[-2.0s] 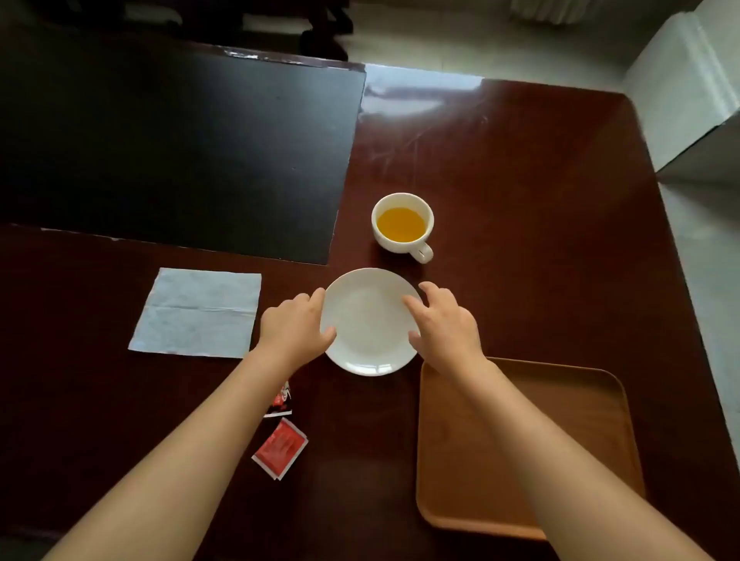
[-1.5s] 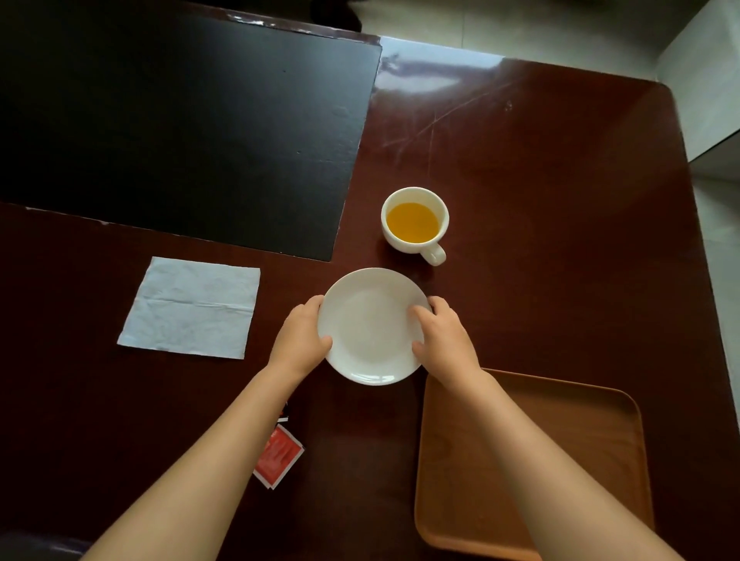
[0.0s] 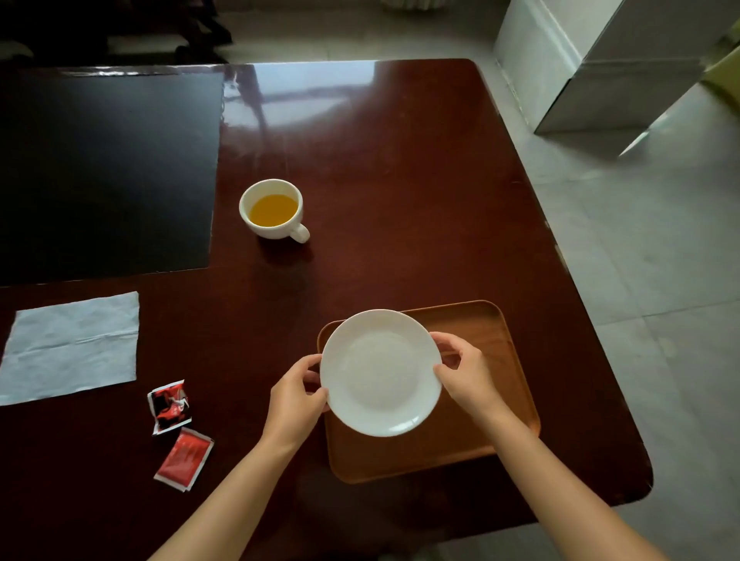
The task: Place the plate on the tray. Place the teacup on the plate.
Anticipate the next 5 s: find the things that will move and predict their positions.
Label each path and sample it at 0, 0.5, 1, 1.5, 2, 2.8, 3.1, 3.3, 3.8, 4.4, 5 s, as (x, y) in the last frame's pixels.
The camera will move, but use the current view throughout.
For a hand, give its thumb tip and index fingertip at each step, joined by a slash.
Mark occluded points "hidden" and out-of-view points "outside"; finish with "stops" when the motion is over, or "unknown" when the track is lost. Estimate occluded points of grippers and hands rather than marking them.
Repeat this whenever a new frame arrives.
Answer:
white teacup with tea: (273, 209) (273, 209) (273, 209) (273, 209) (272, 208) (276, 219) (306, 258) (330, 292) (381, 348) (388, 365) (389, 364)
left hand: (330, 385)/(325, 353) (341, 381)/(330, 351) (337, 369)/(323, 350) (256, 283)/(236, 257) (264, 240)/(235, 191) (272, 252)/(248, 198) (304, 296)/(277, 238) (331, 335)/(303, 272) (383, 394)/(352, 336) (393, 409)/(362, 363) (394, 407)/(349, 343)
right hand: (429, 364)/(423, 336) (428, 356)/(425, 333) (434, 339)/(430, 320) (336, 258)/(339, 238) (285, 238)/(302, 190) (296, 247)/(295, 192) (331, 290)/(325, 226) (356, 325)/(349, 259) (412, 372)/(399, 317) (420, 378)/(400, 328) (427, 371)/(406, 329)

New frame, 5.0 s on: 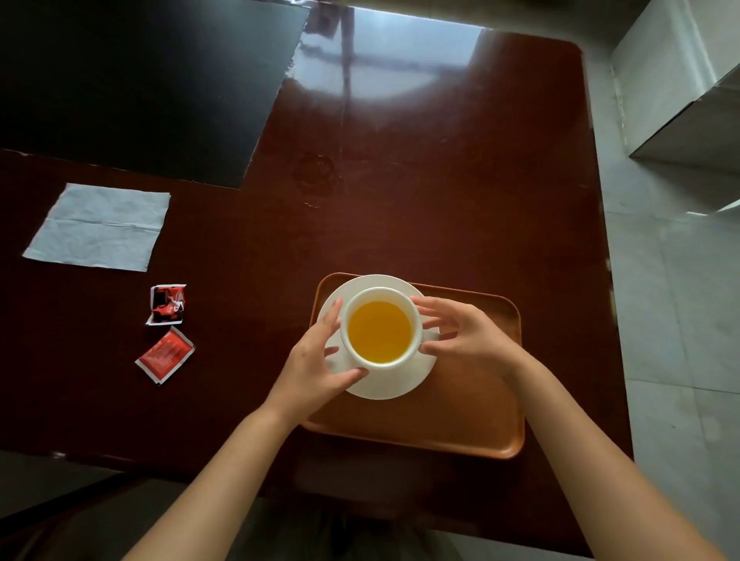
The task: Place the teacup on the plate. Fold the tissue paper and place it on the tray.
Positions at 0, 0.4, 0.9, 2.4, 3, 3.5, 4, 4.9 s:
white tissue paper: (101, 227) (101, 227) (101, 227) (101, 227) (95, 221) (131, 227) stops
left hand: (370, 369)/(343, 292) (367, 367)/(350, 295) (332, 341)/(321, 289) (57, 248)/(26, 229) (42, 236)/(39, 237) (120, 259)/(120, 246) (123, 239)/(109, 199) (93, 274)/(102, 267)
right hand: (417, 346)/(407, 297) (427, 343)/(420, 319) (414, 308)/(410, 288) (104, 232)/(109, 196) (110, 239)/(114, 200) (157, 209)/(169, 183) (138, 228)/(149, 194) (136, 269)/(139, 242)

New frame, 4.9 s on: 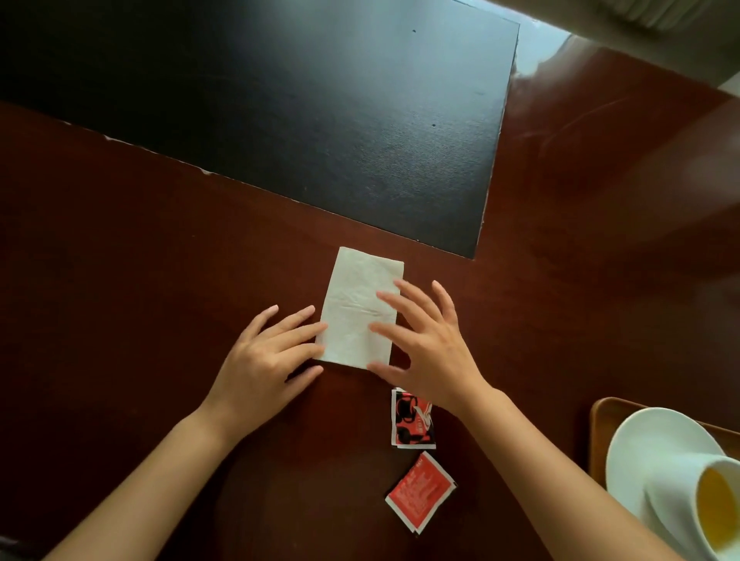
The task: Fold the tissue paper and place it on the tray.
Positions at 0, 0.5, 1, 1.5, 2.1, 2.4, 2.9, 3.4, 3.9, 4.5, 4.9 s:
white tissue paper: (361, 308) (365, 302) (368, 282) (373, 274) (372, 270) (370, 270) (370, 270) (373, 267) (459, 310) outside outside
left hand: (320, 366)/(323, 352) (329, 334)/(328, 325) (334, 299)/(333, 291) (353, 268)/(338, 239) (348, 270)/(338, 229) (379, 324)/(365, 273) (359, 316)/(342, 268) (365, 268)/(351, 248) (447, 320)/(446, 297) outside outside
right hand: (368, 362)/(367, 322) (373, 356)/(376, 340) (388, 320)/(386, 308) (392, 289)/(411, 268) (396, 276)/(399, 275) (394, 288)/(396, 255) (382, 309)/(396, 263) (381, 305)/(398, 260) (490, 332)/(513, 289) outside outside

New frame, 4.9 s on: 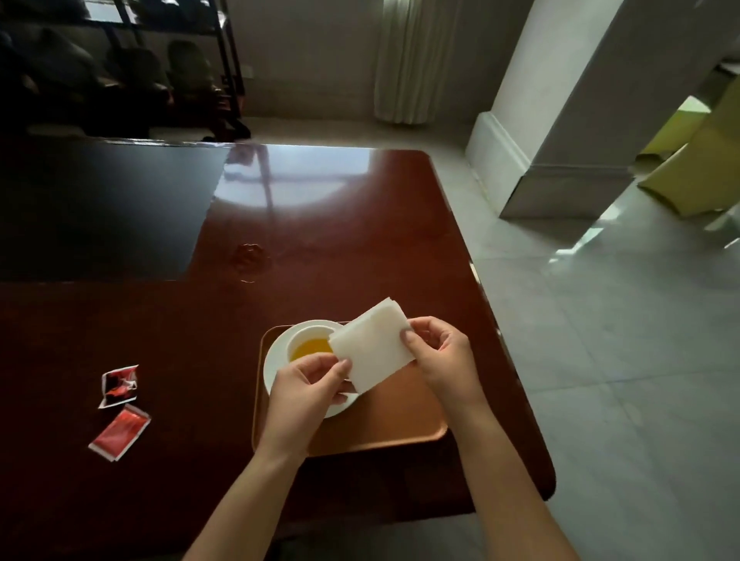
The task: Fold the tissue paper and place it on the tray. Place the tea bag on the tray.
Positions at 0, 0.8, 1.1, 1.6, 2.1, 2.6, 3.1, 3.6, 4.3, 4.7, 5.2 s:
white tissue paper: (373, 345) (397, 357) (395, 356) (393, 350) stops
red and black tea bag: (119, 386) (119, 386) (119, 386) (119, 386) (119, 386) (119, 386) (119, 386) (119, 386) (123, 383) (119, 377) (93, 356)
red and black tea bag: (119, 433) (119, 433) (119, 433) (119, 433) (119, 433) (119, 433) (119, 433) (119, 433) (114, 431) (118, 427) (129, 378)
left hand: (350, 360)/(351, 356) (399, 392)/(390, 380) (421, 402)/(410, 369) (423, 396)/(408, 360) (427, 390)/(409, 356) (345, 349)/(337, 349) (150, 397)/(142, 390) (33, 421)/(31, 415) (97, 406)/(115, 383) (94, 403)/(107, 387) (61, 359)/(82, 347)
right hand: (402, 330)/(398, 329) (402, 330)/(397, 331) (402, 335)/(398, 320) (411, 364)/(402, 340) (411, 355)/(401, 336) (371, 329)/(369, 325) (200, 371)/(205, 363) (100, 409)/(113, 396) (109, 461)/(120, 426) (109, 456)/(117, 423) (126, 379)/(127, 377)

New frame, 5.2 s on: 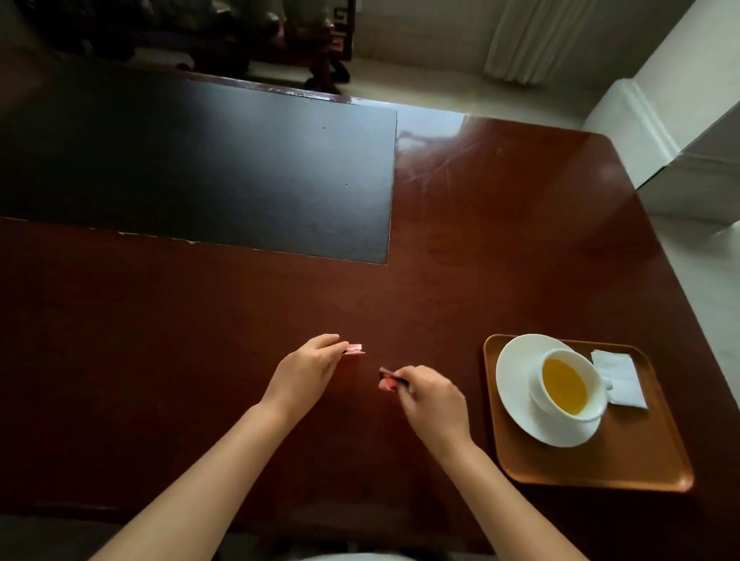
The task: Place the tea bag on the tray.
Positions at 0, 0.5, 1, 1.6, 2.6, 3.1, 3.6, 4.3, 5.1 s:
red and black tea bag: (353, 349) (376, 354) (396, 352) (495, 418) (680, 471) (626, 442) (616, 443) (611, 441) (627, 444)
red and black tea bag: (393, 379) (402, 341) (408, 352) (512, 425) (727, 484) (657, 444) (648, 445) (680, 448) (679, 449)
left hand: (337, 352)/(346, 340) (359, 371)/(374, 340) (400, 351)/(392, 349) (501, 411)/(503, 406) (707, 477)/(714, 472) (652, 442)/(651, 435) (639, 448)/(622, 430) (675, 493)/(639, 449) (678, 483)/(658, 447)
right hand: (398, 382)/(394, 379) (402, 327)/(403, 331) (405, 333)/(412, 322) (517, 416)/(526, 413) (723, 476)/(732, 468) (647, 438)/(654, 434) (645, 439)/(647, 426) (679, 441)/(682, 436) (668, 453)/(663, 431)

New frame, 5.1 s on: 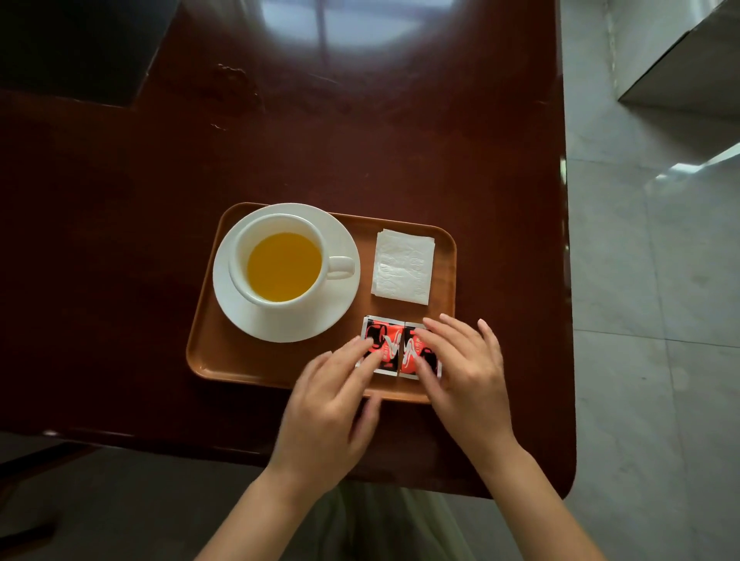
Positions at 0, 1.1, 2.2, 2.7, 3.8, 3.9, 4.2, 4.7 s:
white round plate: (286, 273) (288, 274) (280, 288) stops
white teacup with tea: (281, 263) (293, 267) (284, 282) (284, 283) (276, 282) stops
left hand: (378, 389)/(381, 346) (218, 254)/(220, 249) (210, 269)/(216, 262) (213, 269)/(216, 261) (374, 429)/(385, 379) (383, 423)/(388, 370) (398, 415)/(395, 361) (398, 408)/(384, 352)
right hand: (417, 357)/(418, 329) (359, 264)/(350, 249) (338, 297)/(329, 277) (337, 297)/(331, 272) (408, 291)/(396, 260) (405, 291)/(392, 262) (425, 305)/(423, 276) (420, 363)/(417, 335)

